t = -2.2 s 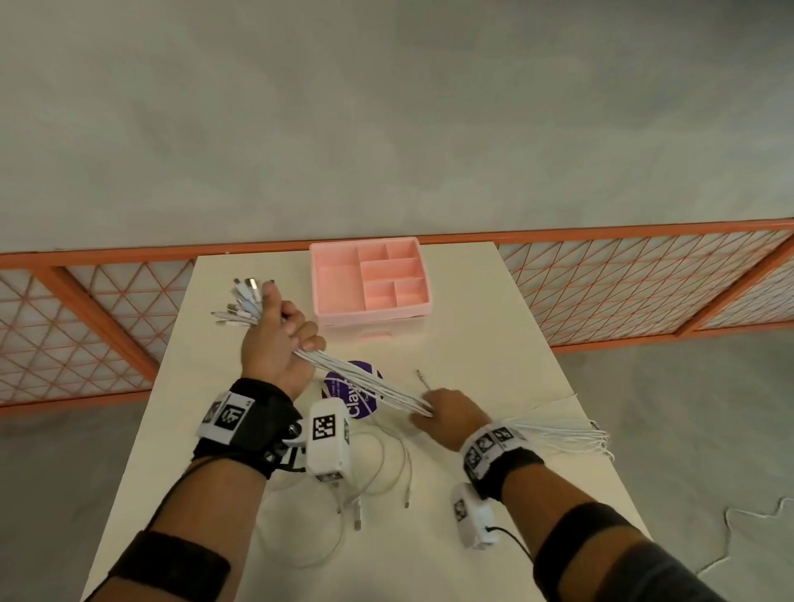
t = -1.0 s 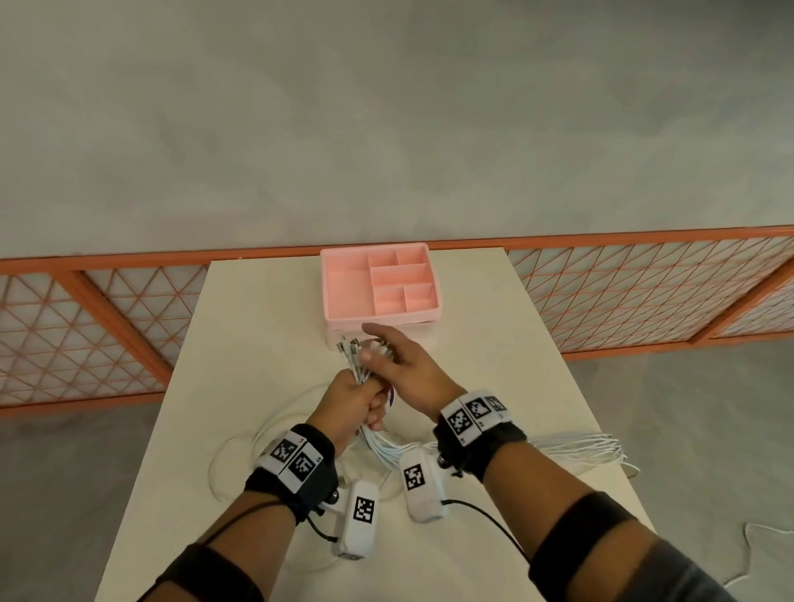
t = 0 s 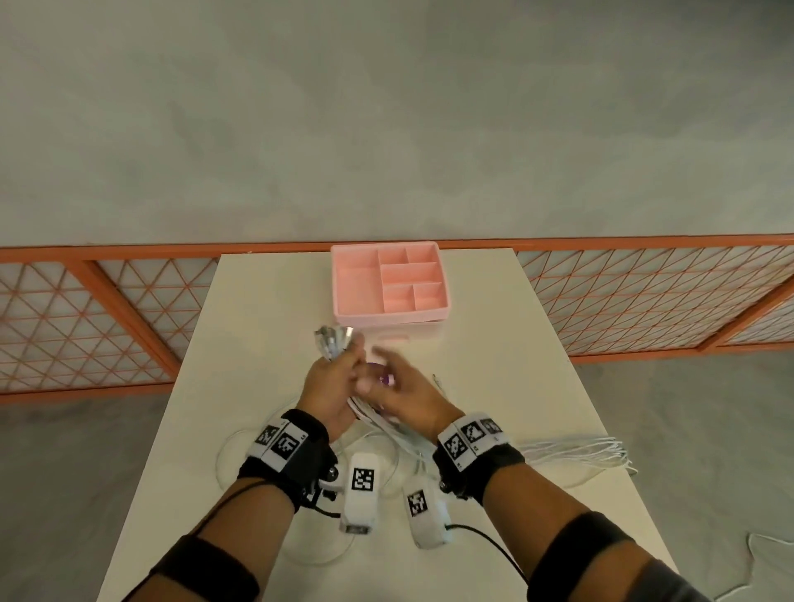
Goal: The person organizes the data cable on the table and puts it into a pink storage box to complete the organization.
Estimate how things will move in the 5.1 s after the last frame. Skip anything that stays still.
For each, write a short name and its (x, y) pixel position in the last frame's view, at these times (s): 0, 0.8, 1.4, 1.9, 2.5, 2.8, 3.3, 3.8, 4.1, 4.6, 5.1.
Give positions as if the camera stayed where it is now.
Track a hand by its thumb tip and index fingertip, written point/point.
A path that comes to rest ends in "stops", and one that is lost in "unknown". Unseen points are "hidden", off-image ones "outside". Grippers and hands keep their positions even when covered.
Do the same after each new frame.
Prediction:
bundle of white data cables: (399, 437) (392, 451) (415, 451) (433, 461) (416, 445) (431, 459) (411, 449) (430, 455) (418, 448) (408, 451) (408, 446)
single white data cable: hidden (445, 407) (400, 389) (464, 306) (402, 321) (482, 275) (397, 349) (446, 360) (411, 367) (484, 364) (485, 362)
left hand: (363, 338)/(365, 359) (336, 369)/(342, 388) (373, 364)/(384, 371) (363, 381)/(370, 387) (363, 354)/(371, 368) (358, 372)/(365, 378) (376, 361)/(385, 370) (381, 364)/(388, 371) (370, 351)/(379, 365) (378, 351)/(390, 376) (350, 352)/(361, 373)
right hand: (354, 380)/(362, 358) (364, 407)/(372, 439) (398, 393)/(400, 397) (568, 244)/(560, 239) (426, 305)/(420, 321) (550, 248)/(532, 251) (395, 347)/(394, 341) (470, 323)/(459, 305) (405, 363)/(406, 378) (381, 363)/(395, 389) (377, 390)/(380, 400)

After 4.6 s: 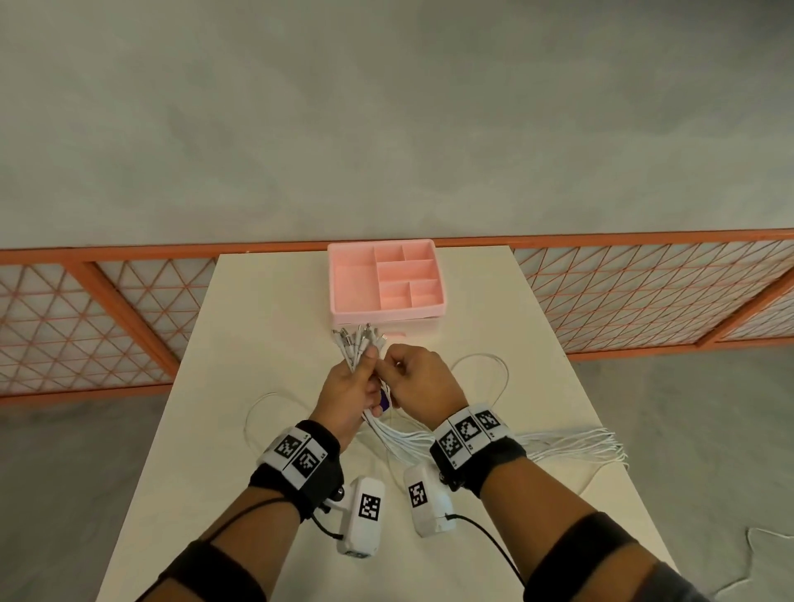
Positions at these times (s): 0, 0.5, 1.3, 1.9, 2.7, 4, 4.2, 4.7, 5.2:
bundle of white data cables: (403, 443) (404, 439) (443, 465) (439, 455) (401, 413) (357, 533) (372, 512) (364, 477) (372, 480)
single white data cable: (478, 356) (479, 355) (519, 353) (520, 366) hidden hidden hidden hidden hidden
single white data cable: hidden hidden hidden hidden (371, 481) (360, 455) (378, 446) (349, 361) (351, 393)
left hand: (373, 345)/(385, 370) (346, 348)/(357, 368) (373, 355)/(368, 378) (359, 353)/(355, 376) (259, 321)/(273, 338) (311, 421)/(295, 442) (303, 407)/(293, 427) (333, 360)/(339, 395) (331, 368)/(342, 395)
right hand: (376, 358)/(390, 383) (373, 385)/(376, 394) (577, 335)/(569, 330) (605, 367)/(612, 357) (485, 443)/(494, 448) (379, 500)/(370, 505) (372, 460)/(374, 463) (350, 355)/(353, 363) (343, 390)/(342, 404)

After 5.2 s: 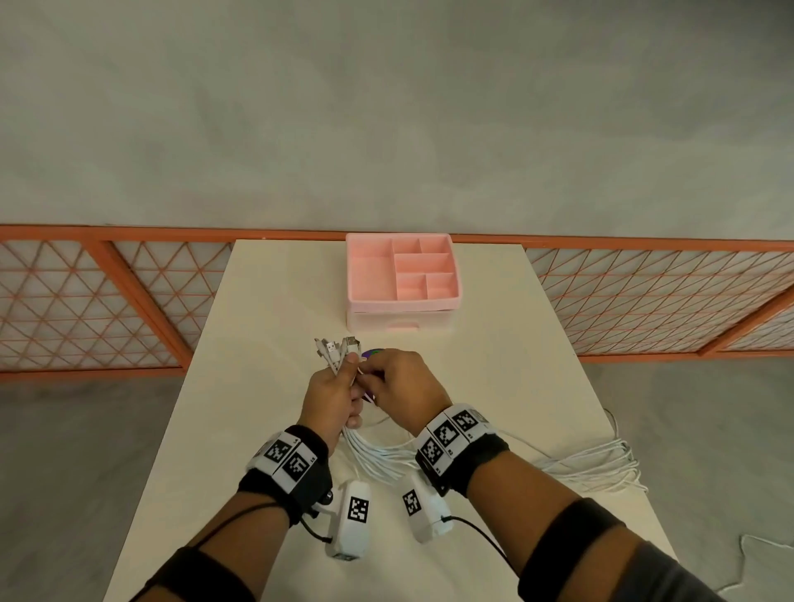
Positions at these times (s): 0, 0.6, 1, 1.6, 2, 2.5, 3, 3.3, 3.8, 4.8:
bundle of white data cables: (391, 462) (396, 427) (410, 438) (410, 439) (410, 437) (431, 451) (436, 440) (438, 439) (408, 393) (454, 403)
single white data cable: (368, 379) (399, 394) (426, 384) (433, 273) (401, 352) (512, 266) (526, 375) (557, 399) hidden hidden
left hand: (353, 352)/(363, 378) (309, 330)/(326, 351) (354, 330)/(354, 346) (362, 339)/(361, 345) (384, 343)/(382, 350) (358, 353)/(359, 359) (339, 335)/(347, 350) (346, 329)/(355, 344) (384, 299)/(396, 320) (355, 308)/(362, 328)
right hand: (364, 373)/(362, 387) (411, 399)/(413, 406) (436, 382)/(416, 385) (455, 294)/(455, 262) (393, 356)/(394, 362) (570, 260)/(553, 255) (656, 337)/(651, 331) (635, 398)/(634, 385) (388, 417)/(392, 381) (625, 426)/(633, 437)

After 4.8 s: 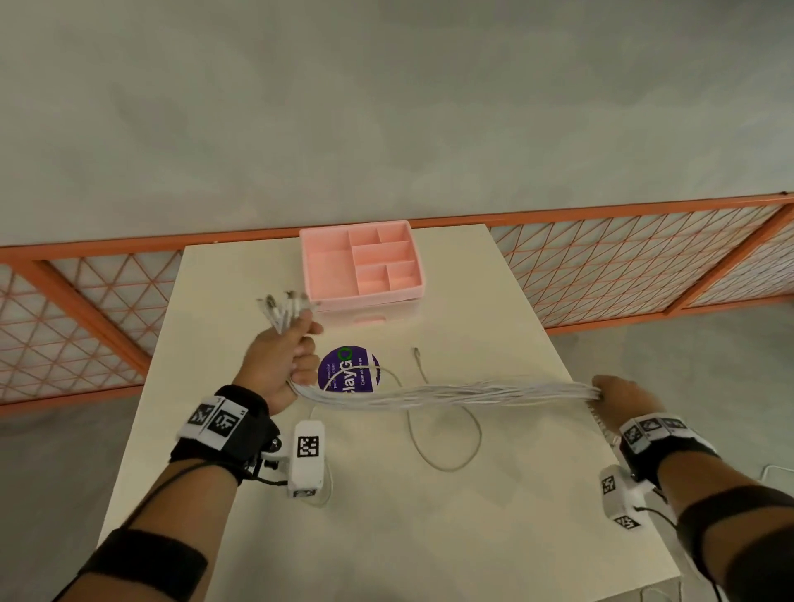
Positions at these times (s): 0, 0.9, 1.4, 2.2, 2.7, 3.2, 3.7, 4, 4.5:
bundle of white data cables: (422, 396) (398, 471) (389, 463) (394, 457) (381, 434) (378, 416) (390, 418) (389, 423) (375, 427)
single white data cable: (447, 469) (441, 398) (385, 368) (404, 328) (350, 338) (357, 403) (397, 400) (358, 390) (362, 418)
left hand: (305, 311)/(316, 331) (328, 372)/(322, 395) (320, 367)/(328, 390) (347, 369)/(347, 371) (324, 349)/(326, 357) (283, 340)/(289, 345) (292, 333)/(300, 337) (325, 335)/(331, 339) (284, 347)/(291, 350)
right hand: (593, 397)/(601, 408) (450, 416)/(456, 402) (394, 377)/(403, 382) (436, 310)/(439, 319) (372, 338)/(371, 347) (415, 432)/(422, 434) (509, 420)/(510, 417) (360, 376)/(367, 391) (398, 440)/(414, 441)

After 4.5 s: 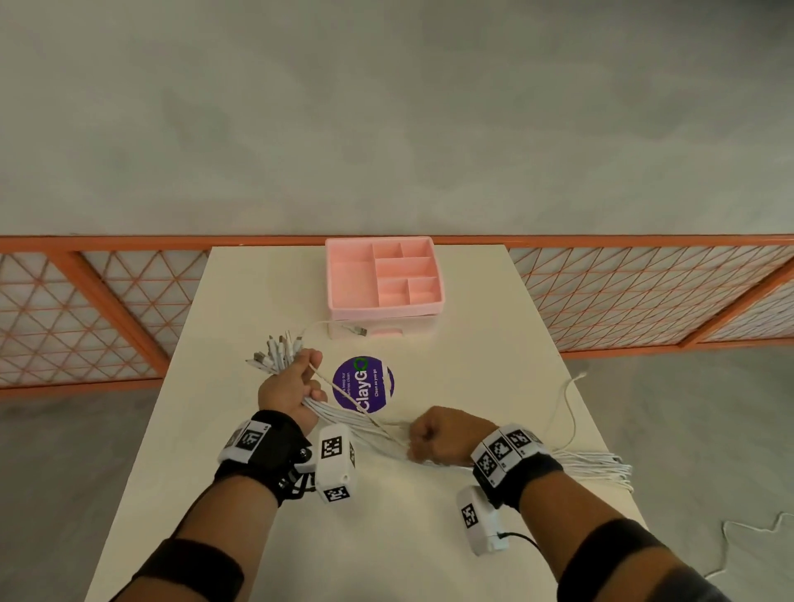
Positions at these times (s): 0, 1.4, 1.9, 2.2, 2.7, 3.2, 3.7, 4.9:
bundle of white data cables: (391, 439) (384, 450) (385, 454) (381, 450) (376, 451) (384, 396) (428, 394) (367, 411)
single white data cable: (385, 429) (359, 367) hidden hidden hidden hidden hidden hidden
left hand: (307, 352)/(314, 357) (359, 349)/(363, 369) (378, 356)/(368, 385) (382, 383)/(380, 394) (377, 391)/(377, 396) (297, 299)/(304, 315) (317, 309)/(316, 329) (321, 311)/(326, 335)
right hand: (413, 455)/(429, 456) (370, 340)/(375, 334) (382, 308)/(368, 315) (346, 345)/(338, 332) (347, 333)/(342, 328) (397, 420)/(414, 428) (622, 401)/(622, 410) (349, 425)/(364, 432)

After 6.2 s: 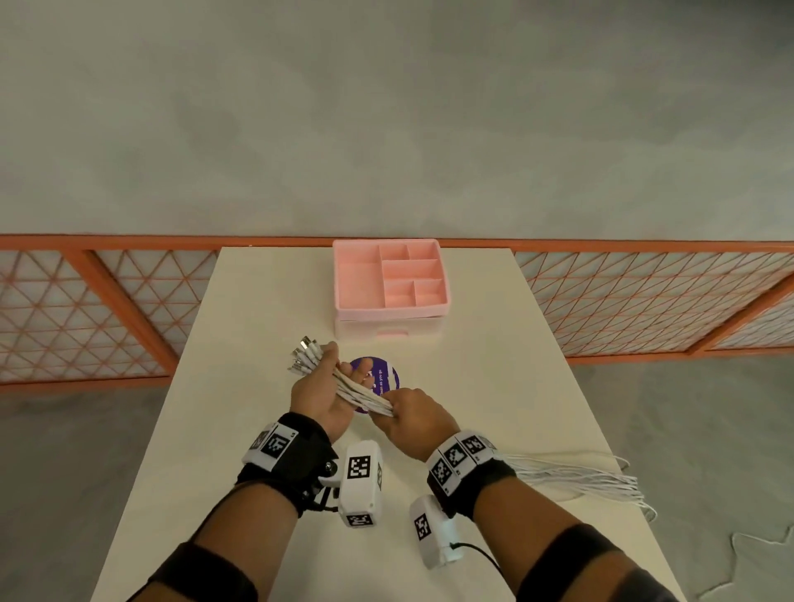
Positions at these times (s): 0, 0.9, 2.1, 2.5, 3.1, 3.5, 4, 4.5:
bundle of white data cables: (372, 401) (419, 391) (435, 340) (443, 377) (439, 361) (399, 368) (383, 409) (396, 412)
left hand: (340, 346)/(346, 356) (454, 411)/(425, 424) (459, 360)/(428, 394) (478, 332)/(429, 367) (394, 259)/(390, 316) (343, 256)/(363, 308) (401, 326)/(376, 367) (424, 374)/(399, 400)
right hand: (371, 411)/(384, 425) (431, 399)/(447, 395) (448, 316)/(474, 323) (426, 332)/(426, 335) (392, 365)/(390, 347) (379, 412)/(401, 429) (400, 444)/(403, 433) (426, 427)/(419, 422)

